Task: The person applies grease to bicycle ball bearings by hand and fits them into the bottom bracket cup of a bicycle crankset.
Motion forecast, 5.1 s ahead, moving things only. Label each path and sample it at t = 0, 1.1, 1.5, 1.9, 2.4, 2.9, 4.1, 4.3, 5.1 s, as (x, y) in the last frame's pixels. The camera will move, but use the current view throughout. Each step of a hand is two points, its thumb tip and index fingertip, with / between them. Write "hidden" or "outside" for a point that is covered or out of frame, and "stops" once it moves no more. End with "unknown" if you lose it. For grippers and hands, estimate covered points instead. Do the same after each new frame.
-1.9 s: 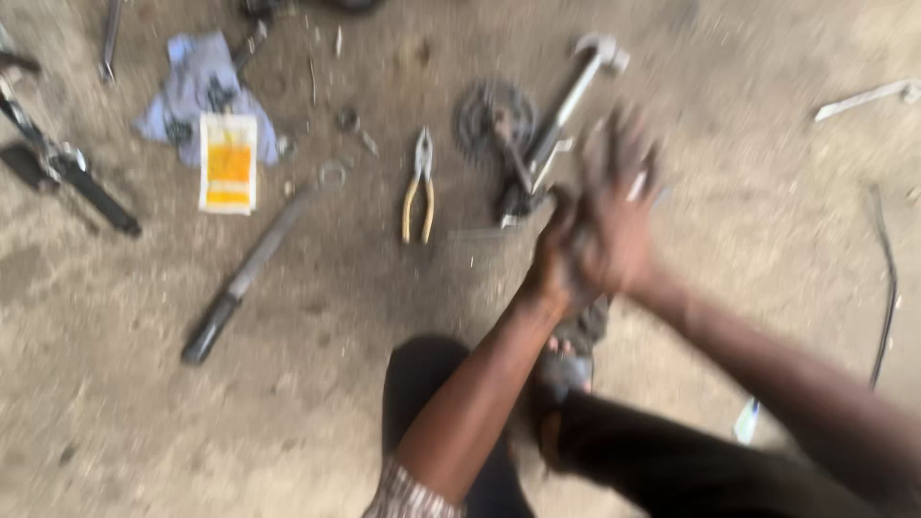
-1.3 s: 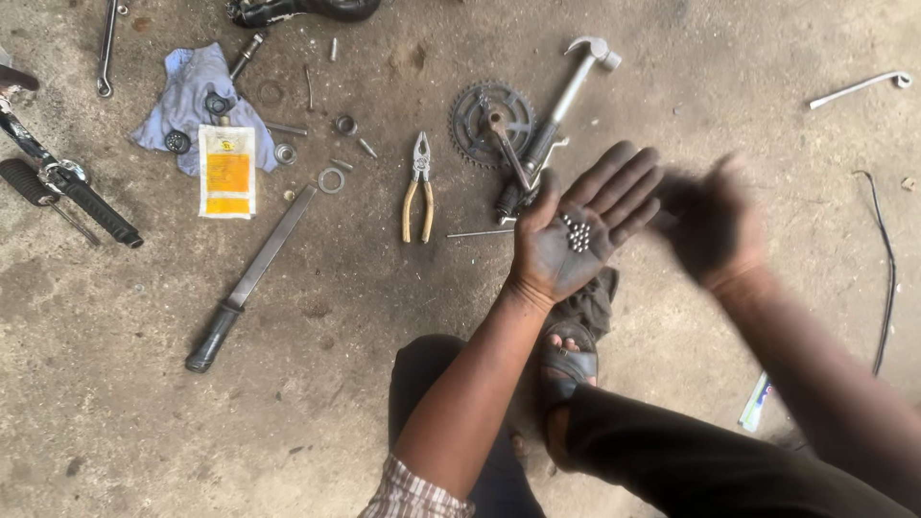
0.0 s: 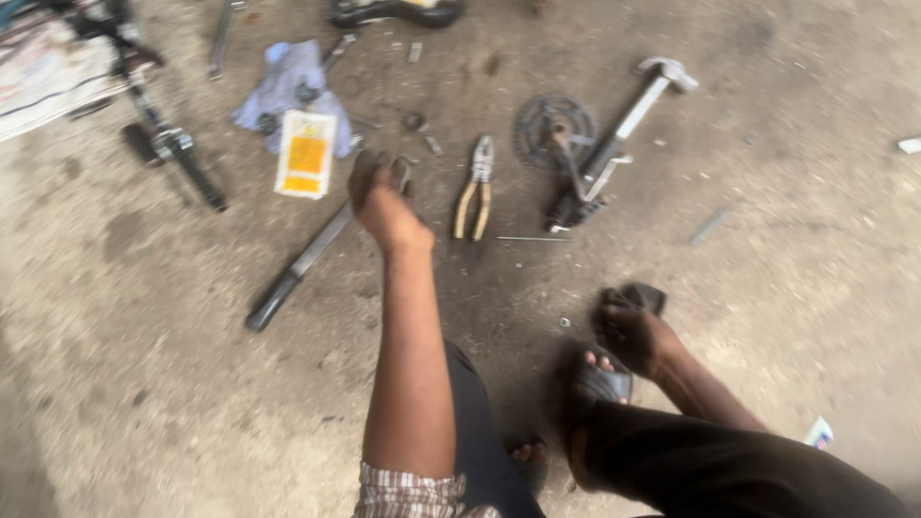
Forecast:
small steel ball bearings: hidden hidden hidden hidden (335, 86) (399, 94) (397, 88) (400, 91) hidden
dark metal bearing cup: (268, 124) (268, 124) (268, 124) (250, 105) (218, 26) (319, 29) (342, 51) (349, 56) (357, 58)
left hand: (386, 162)/(368, 148) (262, 193)/(255, 176) (293, 142)/(270, 112) (278, 117)/(250, 102) (258, 51)/(234, 17) (324, 56)/(328, 14) (349, 76)/(354, 36) (353, 76)/(359, 40) (359, 79)/(365, 42)
right hand: (614, 310)/(608, 302) (597, 70)/(592, 75) (539, 65)/(532, 68) (448, 49)/(440, 52) (334, 52)/(318, 73) (398, 76)/(383, 70) (389, 67)/(380, 64) (386, 65)/(384, 66) (381, 70)/(383, 74)

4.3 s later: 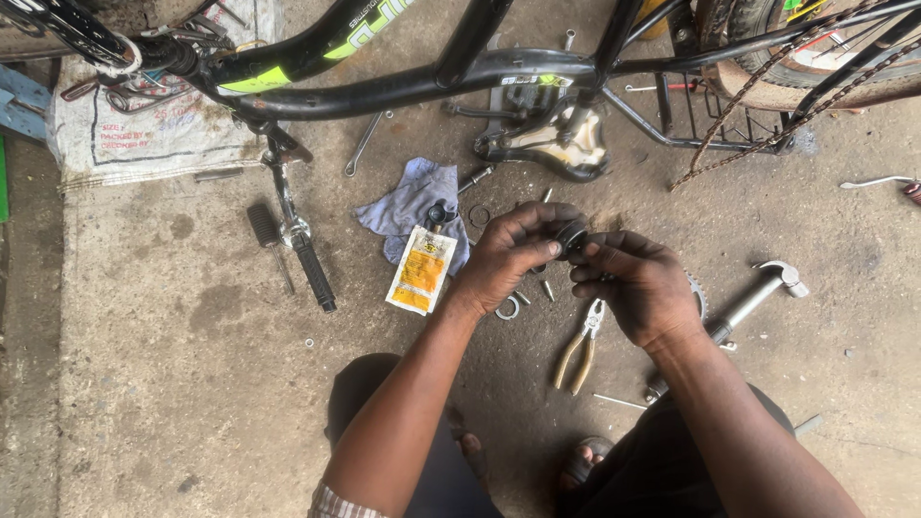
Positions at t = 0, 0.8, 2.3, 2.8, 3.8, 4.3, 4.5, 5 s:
right hand: (598, 248)/(590, 245) (585, 247)/(582, 248) (587, 250)/(588, 246) (585, 243)/(584, 240) (587, 242)/(585, 239) (584, 237)/(584, 237) stops

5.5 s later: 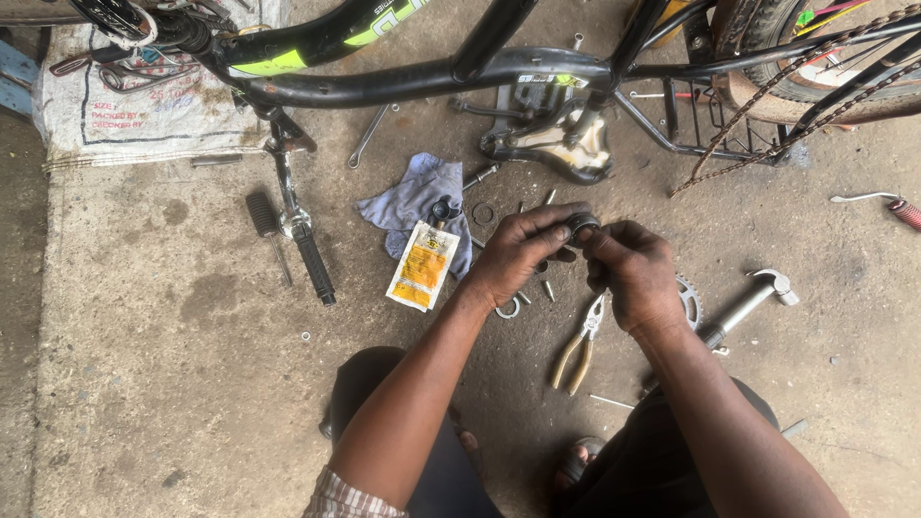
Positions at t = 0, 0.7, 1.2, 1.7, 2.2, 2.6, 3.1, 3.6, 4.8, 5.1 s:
small steel ball bearings: hidden (599, 262) (631, 273) (622, 282) (610, 291) (585, 265) (561, 256) (578, 279) (584, 279) (585, 278)
dark metal bearing cup: (583, 227) (497, 192) (372, 217) (391, 213) stops
dark metal bearing cup: (440, 210) (440, 210) (440, 210) (435, 187) (436, 186) (405, 179) (576, 244) (564, 281) (540, 286) (541, 285)
left hand: (567, 234)/(585, 213) (493, 188)/(498, 152) (390, 215)/(376, 211) (442, 200)/(433, 180) (438, 197)/(442, 177) (390, 171)/(397, 164) (511, 241)/(518, 192) (530, 252)/(547, 221) (532, 261)/(549, 230) (535, 262)/(550, 231)
right hand: (585, 238)/(592, 241) (653, 196)/(597, 239) (674, 232)/(628, 260) (654, 240)/(618, 256) (636, 251)/(603, 268) (595, 267)/(582, 248) (576, 236)/(551, 227) (575, 247)/(561, 241) stops

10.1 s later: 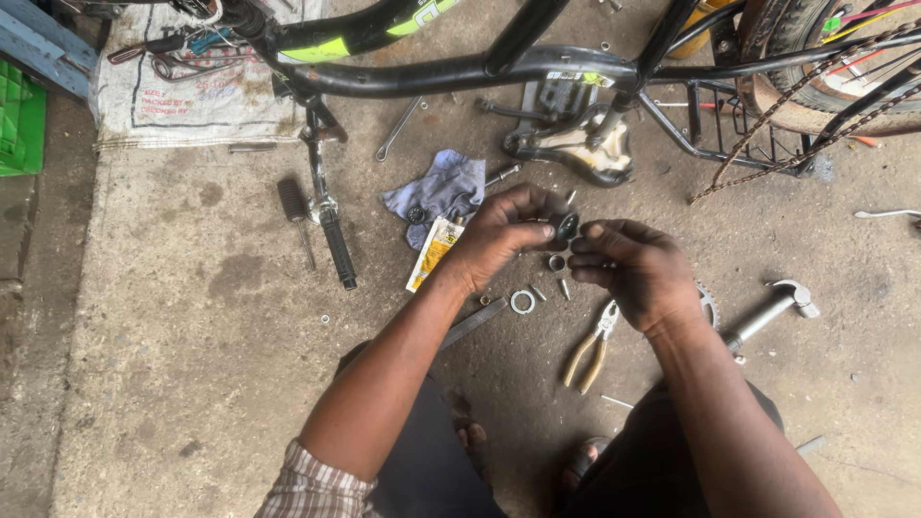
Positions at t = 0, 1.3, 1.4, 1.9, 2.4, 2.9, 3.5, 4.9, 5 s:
right hand: (600, 231)/(588, 231) (589, 239)/(589, 238) (605, 229)/(599, 224) (601, 231)/(593, 230) (597, 232)/(590, 229) (596, 237)/(590, 235) (593, 231)/(591, 232) (587, 232)/(580, 251) (602, 222)/(584, 252)

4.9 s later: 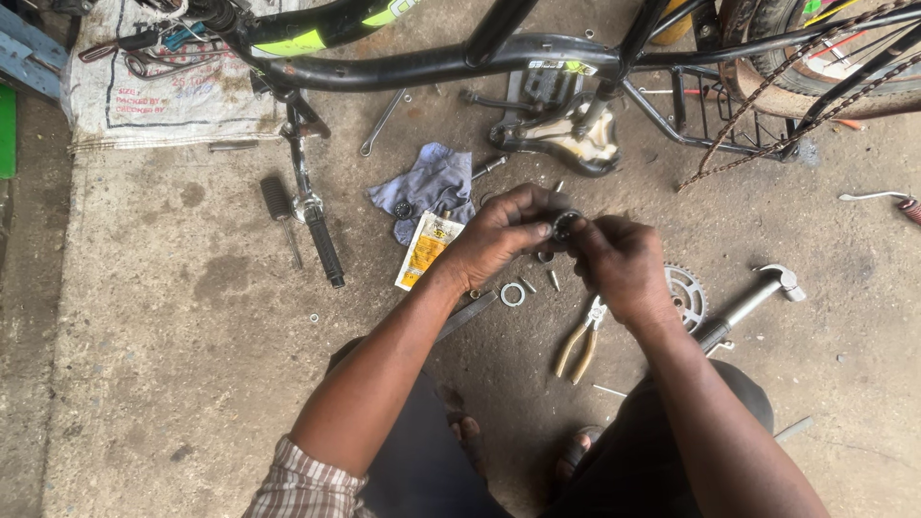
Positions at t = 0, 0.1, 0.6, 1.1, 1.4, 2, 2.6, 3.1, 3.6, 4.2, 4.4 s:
dark metal bearing cup: (566, 224) (561, 225) (502, 169) (385, 223) (412, 218) (399, 214) stops
white and yellow grease sachet: (427, 252) (427, 252) (427, 252) (427, 252) (427, 252) (427, 252) (427, 252) (427, 252) (435, 238) (616, 190) (631, 205)
left hand: (549, 233)/(562, 211) (547, 234)/(560, 213) (495, 180)/(502, 153) (406, 226)/(394, 219) (431, 216)/(420, 210) (441, 323)/(452, 325) outside (409, 297)/(394, 286) (443, 246)/(438, 230) (598, 218)/(606, 199) (612, 213)/(624, 201)
right hand: (581, 228)/(574, 246) (595, 217)/(579, 248) (639, 186)/(572, 226) (576, 311)/(566, 312) (592, 299)/(584, 293) (540, 280)/(532, 280) (627, 189)/(616, 203) (629, 221)/(622, 224) (600, 242)/(594, 228) (611, 220)/(607, 199) (622, 219)/(619, 201)

